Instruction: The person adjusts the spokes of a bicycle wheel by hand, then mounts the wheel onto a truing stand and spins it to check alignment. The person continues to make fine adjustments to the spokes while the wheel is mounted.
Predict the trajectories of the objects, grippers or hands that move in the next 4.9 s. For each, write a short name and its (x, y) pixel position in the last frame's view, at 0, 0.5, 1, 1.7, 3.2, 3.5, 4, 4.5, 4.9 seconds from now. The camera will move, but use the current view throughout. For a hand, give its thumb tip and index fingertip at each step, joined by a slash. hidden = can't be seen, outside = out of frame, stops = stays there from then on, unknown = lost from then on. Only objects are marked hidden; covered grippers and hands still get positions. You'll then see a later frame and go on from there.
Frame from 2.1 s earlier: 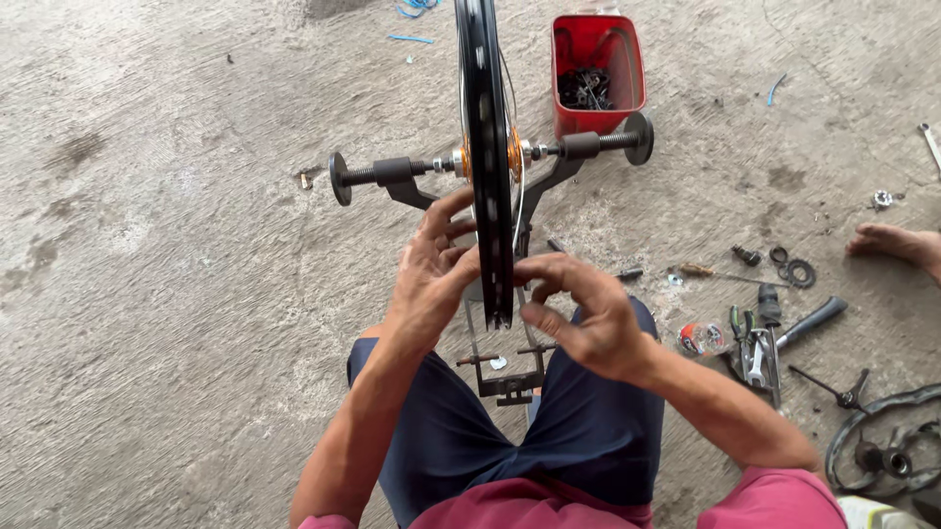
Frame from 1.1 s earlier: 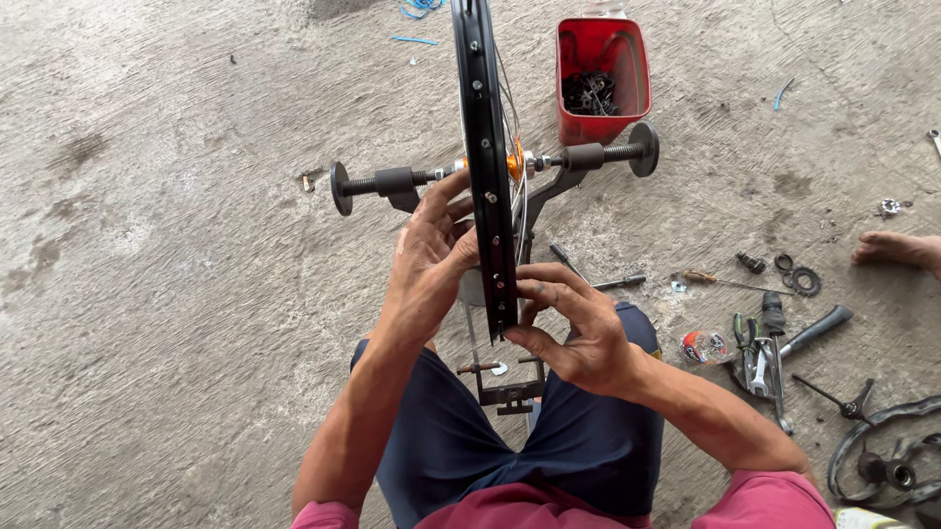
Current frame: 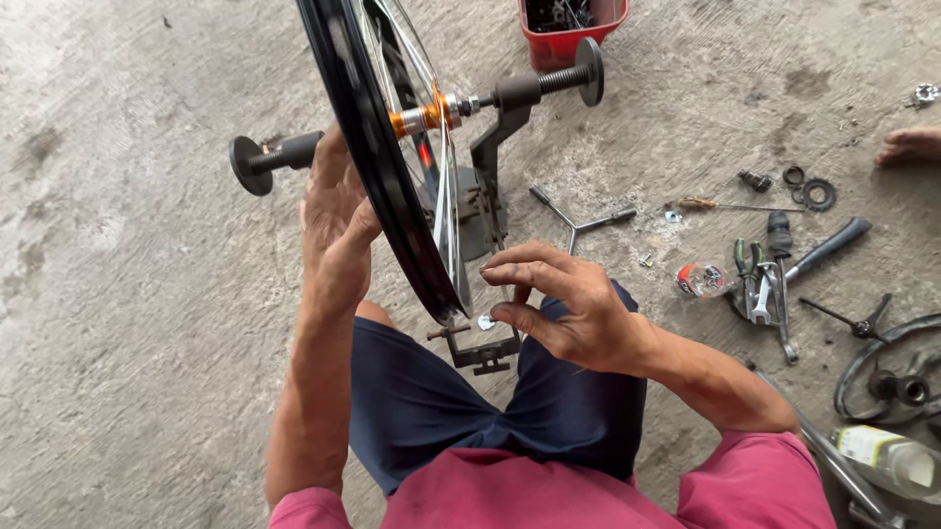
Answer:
black-rimmed bicycle wheel with orange hub: (404, 122) (431, 127) (418, 129) (447, 122) (446, 140) (455, 129) (449, 121) (476, 82) (633, 70)
metal wheel truing stand: (468, 206) (468, 206) (435, 222) (426, 222) (438, 231) (432, 232) (433, 219) (453, 218) (467, 215)
left hand: (392, 202)/(364, 121) (309, 165)/(289, 128) (291, 111)/(316, 139) (251, 138)/(289, 135) (263, 168)/(262, 130) (260, 153)/(263, 130) (254, 156)/(268, 131) (267, 164)/(267, 127) (406, 161)/(408, 169)
right hand: (497, 317)/(490, 279) (510, 240)/(502, 220) (459, 279)/(480, 229) (464, 286)/(481, 275) (457, 292)/(473, 278) (478, 284)/(495, 271) (466, 290)/(484, 275) (534, 227)/(554, 194) (682, 25)/outside

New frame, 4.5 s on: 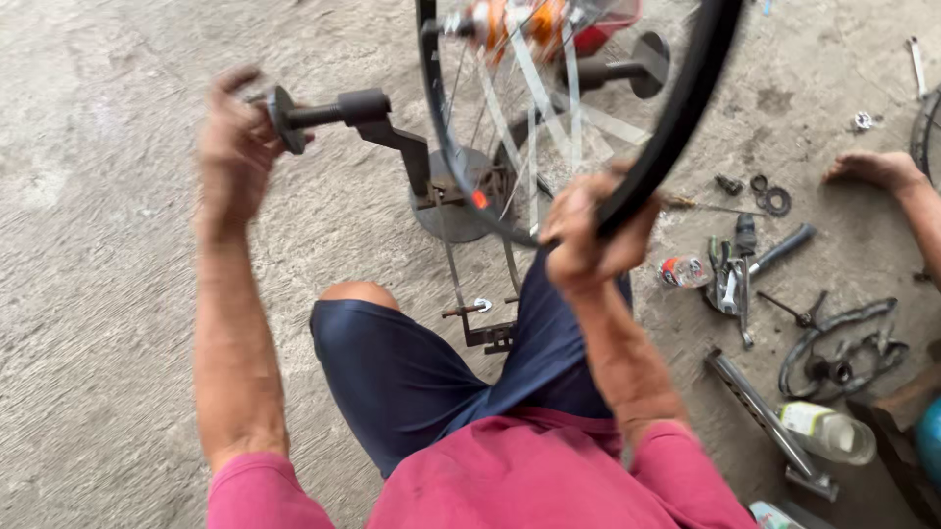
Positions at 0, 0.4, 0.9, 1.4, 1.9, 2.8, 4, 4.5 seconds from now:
black-rimmed bicycle wheel with orange hub: (544, 37) (722, 42) (769, 101) (529, 99) (487, 112) (468, 216) (442, 237) (443, 241)
metal wheel truing stand: (453, 188) (460, 187) (347, 207) (238, 245) (239, 264) stops
left hand: (264, 108)/(257, 65) (410, 122)/(410, 131) (224, 160)/(224, 173) (84, 244)/(81, 252) (280, 200)/(289, 190) (388, 332)/(342, 309) (580, 250)/(582, 225) (554, 254)/(553, 247)
right hand: (583, 197)/(608, 164) outside (833, 103)/(809, 106) (579, 170)/(571, 147) (570, 259)/(552, 247) (615, 161)/(622, 131) (623, 244)/(627, 227) (633, 236)/(631, 223)

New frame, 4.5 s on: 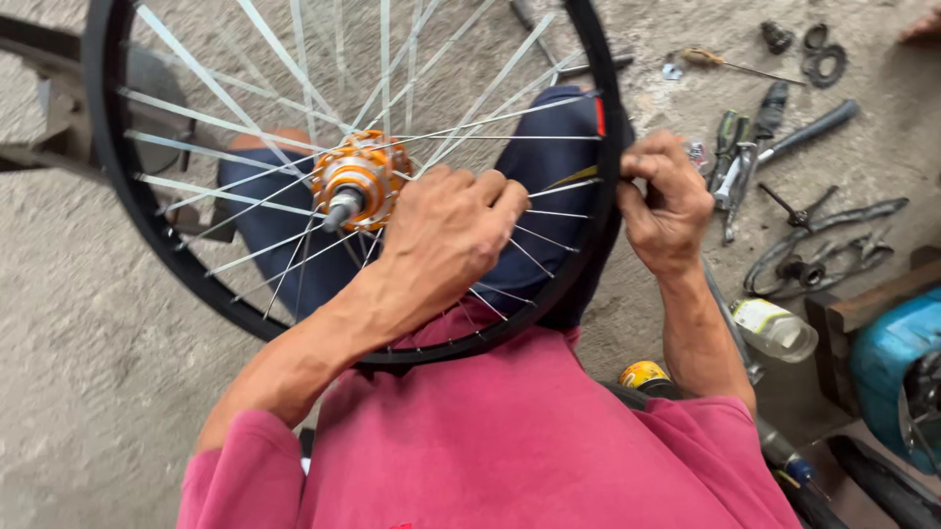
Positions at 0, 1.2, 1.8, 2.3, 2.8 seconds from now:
left hand: (505, 221)/(506, 209) (572, 211)/(585, 188) (580, 206)/(590, 187) (578, 203)/(582, 191) (562, 216)/(567, 199)
right hand: (621, 185)/(622, 174) (591, 193)/(602, 175) (589, 201)/(605, 177) stops

